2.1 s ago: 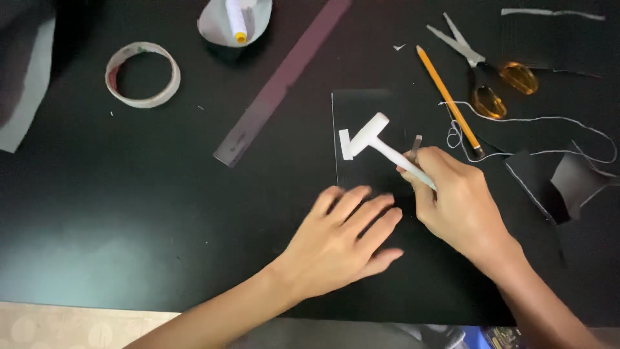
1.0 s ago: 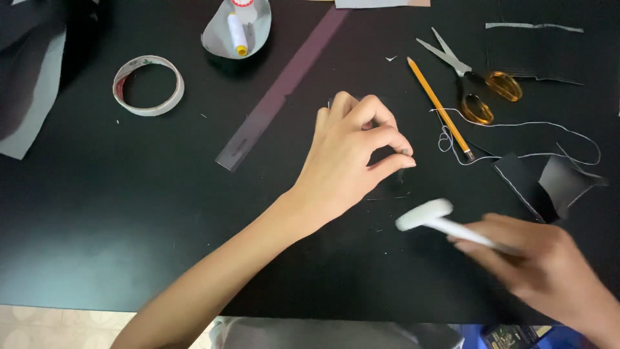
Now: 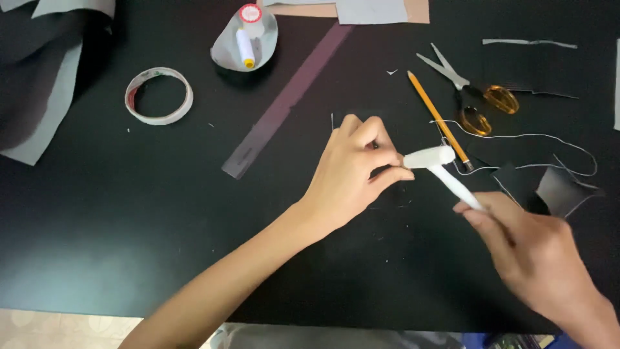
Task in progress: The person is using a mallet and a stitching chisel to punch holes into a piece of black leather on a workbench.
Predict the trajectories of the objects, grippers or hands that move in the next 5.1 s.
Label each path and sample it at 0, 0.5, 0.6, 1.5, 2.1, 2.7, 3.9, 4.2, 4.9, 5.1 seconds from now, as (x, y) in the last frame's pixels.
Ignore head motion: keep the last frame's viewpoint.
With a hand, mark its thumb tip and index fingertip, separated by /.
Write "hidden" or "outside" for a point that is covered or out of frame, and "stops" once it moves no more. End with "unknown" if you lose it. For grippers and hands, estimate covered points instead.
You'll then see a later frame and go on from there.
white mallet: (446, 176) (566, 170) (447, 177) (421, 174) (461, 151) (450, 147) (429, 175) (409, 177) (399, 183) (396, 186)
metal stitching chisel: (400, 166) (399, 168) (400, 165) (430, 164) (448, 164) (438, 171) (437, 179) (431, 175) (427, 177) (425, 178)
left hand: (412, 174)/(410, 167) (410, 174)/(407, 168) (410, 174)/(403, 171) (388, 180)/(396, 174) (379, 209)/(384, 199) (375, 211)/(385, 198) (374, 209)/(383, 198) (373, 210)/(382, 200) (361, 206)/(374, 197) (345, 166)/(351, 168)
right hand: (505, 216)/(488, 203) (522, 226)/(503, 214) (510, 223)/(488, 211) (406, 194)/(410, 189) (432, 173)/(438, 173) (423, 177)/(429, 179) (421, 190)/(427, 181) (410, 195)/(409, 186) (406, 195)/(409, 188) (404, 197)/(407, 188)

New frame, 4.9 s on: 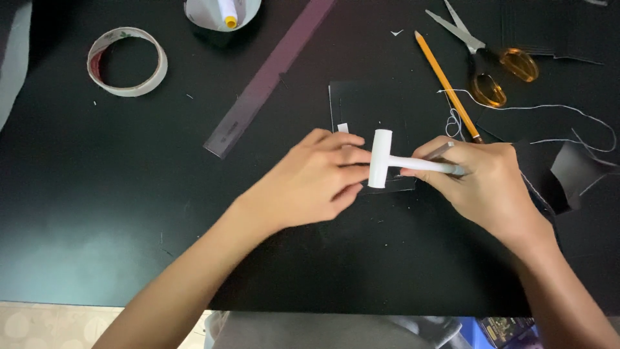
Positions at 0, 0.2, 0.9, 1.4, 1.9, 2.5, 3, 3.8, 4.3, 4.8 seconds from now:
white mallet: (402, 162) (398, 165) (425, 177) (476, 267) (514, 140) (424, 139) (444, 132) (405, 156) (401, 161) (394, 162)
metal stitching chisel: (433, 155) (431, 156) (431, 154) (423, 167) (421, 166) (436, 159) (443, 158) (436, 158) (433, 159) (426, 157)
left hand: (359, 187)/(373, 177) (342, 143)/(349, 145) (443, 156)/(434, 156) (436, 177)/(435, 162) (430, 176)/(430, 164) (379, 199)/(384, 181) (376, 198)/(384, 181) (373, 197)/(385, 183) (373, 198)/(384, 175) (377, 192)/(385, 166)
right hand: (408, 174)/(413, 167) (407, 176)/(411, 167) (412, 184)/(429, 166) (490, 278)/(482, 273) (461, 188)/(474, 159) (428, 169)/(434, 156) (431, 166)/(437, 155) (417, 172)/(422, 167) (421, 177)/(422, 162) (417, 179)/(414, 166)

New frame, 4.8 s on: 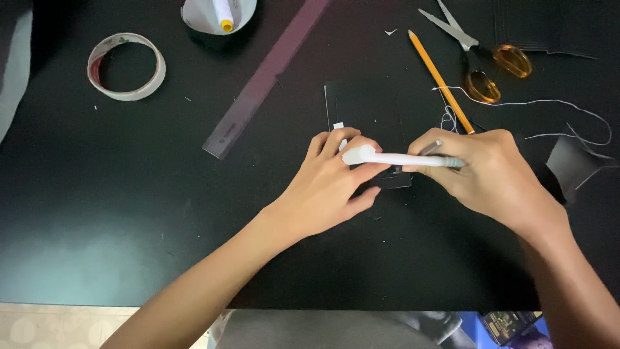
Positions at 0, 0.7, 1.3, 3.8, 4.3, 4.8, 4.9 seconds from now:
white mallet: (391, 159) (397, 155) (526, 131) outside (469, 158) stops
metal stitching chisel: (422, 153) (422, 156) (414, 159) (414, 156) (413, 159) (408, 156) (415, 151)
left hand: (375, 188)/(382, 163) (404, 172)/(396, 154) (406, 169)/(398, 166) (405, 173)/(399, 168) (404, 171)/(397, 168) (403, 166)/(395, 166) (404, 166)/(396, 166)
right hand: (414, 175)/(411, 162) (410, 176)/(412, 154) (542, 192)/(520, 187) (567, 228)/(550, 231) (554, 211)/(548, 196) (498, 210)/(505, 208) (505, 198)/(514, 205)

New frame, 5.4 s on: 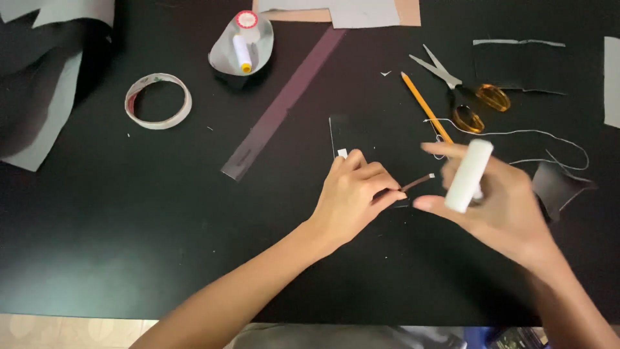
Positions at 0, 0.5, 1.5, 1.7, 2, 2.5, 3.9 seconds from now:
white mallet: (472, 180) (440, 175) (465, 146) (461, 147) (463, 146) (462, 148) (460, 150)
metal stitching chisel: (412, 184) (411, 184) (425, 177) stops
left hand: (402, 194)/(396, 189) (377, 221)/(379, 200) (371, 209)/(366, 200) (368, 211)/(363, 200) stops
right hand: (422, 202)/(432, 160) (423, 183)/(421, 172) (432, 173)/(427, 171) stops

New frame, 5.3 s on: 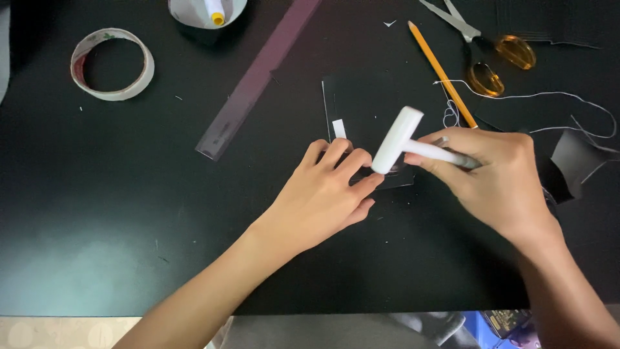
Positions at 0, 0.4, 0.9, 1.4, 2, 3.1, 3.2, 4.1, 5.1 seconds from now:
white mallet: (416, 146) (431, 141) (436, 136) (408, 151) (399, 160) (515, 146) (508, 144) (469, 161) outside
metal stitching chisel: (424, 154) (424, 153) (426, 154) (421, 154) (413, 150) (411, 156) stops
left hand: (368, 198)/(372, 176) (368, 198)/(373, 175) (367, 197)/(368, 180) (366, 189)/(365, 174) (405, 167)/(387, 158) (411, 168)/(399, 166) (411, 163)/(399, 169) (411, 169)/(394, 170) (410, 168)/(394, 171)
right hand: (410, 161)/(416, 151) (417, 158)/(423, 153) (421, 157)/(426, 147) (408, 167)/(409, 153) (402, 181)/(405, 149) (565, 197)/(542, 192) (536, 199)/(522, 211) (503, 204)/(503, 226) outside/(598, 233)

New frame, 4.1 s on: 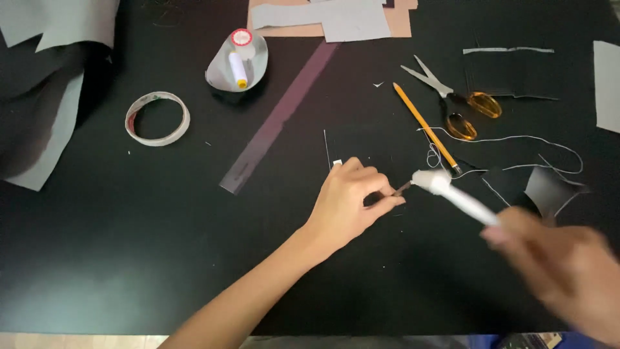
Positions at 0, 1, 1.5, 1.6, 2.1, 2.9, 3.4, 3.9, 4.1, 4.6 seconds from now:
white mallet: (457, 197) (608, 174) (586, 174) (470, 183) (456, 182) (439, 151) (399, 169) (420, 160) (426, 152) (422, 148)
metal stitching chisel: (400, 190) (399, 189) (400, 191) (398, 190) (399, 188) (401, 188) (407, 196) (423, 190) (424, 189) (417, 187)
left hand: (401, 201)/(386, 202) (400, 200)/(386, 203) (401, 200)/(385, 203) (401, 198)/(384, 202) (400, 200)/(384, 204) (392, 201)/(394, 195) (371, 228)/(369, 207) (367, 223)/(367, 209) (368, 221)/(362, 212) (367, 226)/(362, 213)
right hand: (491, 236)/(494, 257) (594, 239)/(580, 262) (549, 264)/(541, 264) (493, 227)/(486, 230) (512, 232)/(517, 235) (399, 205)/(403, 170) (392, 204)/(397, 196) (406, 200)/(407, 195) (408, 196)/(414, 199) (398, 191)/(402, 192)

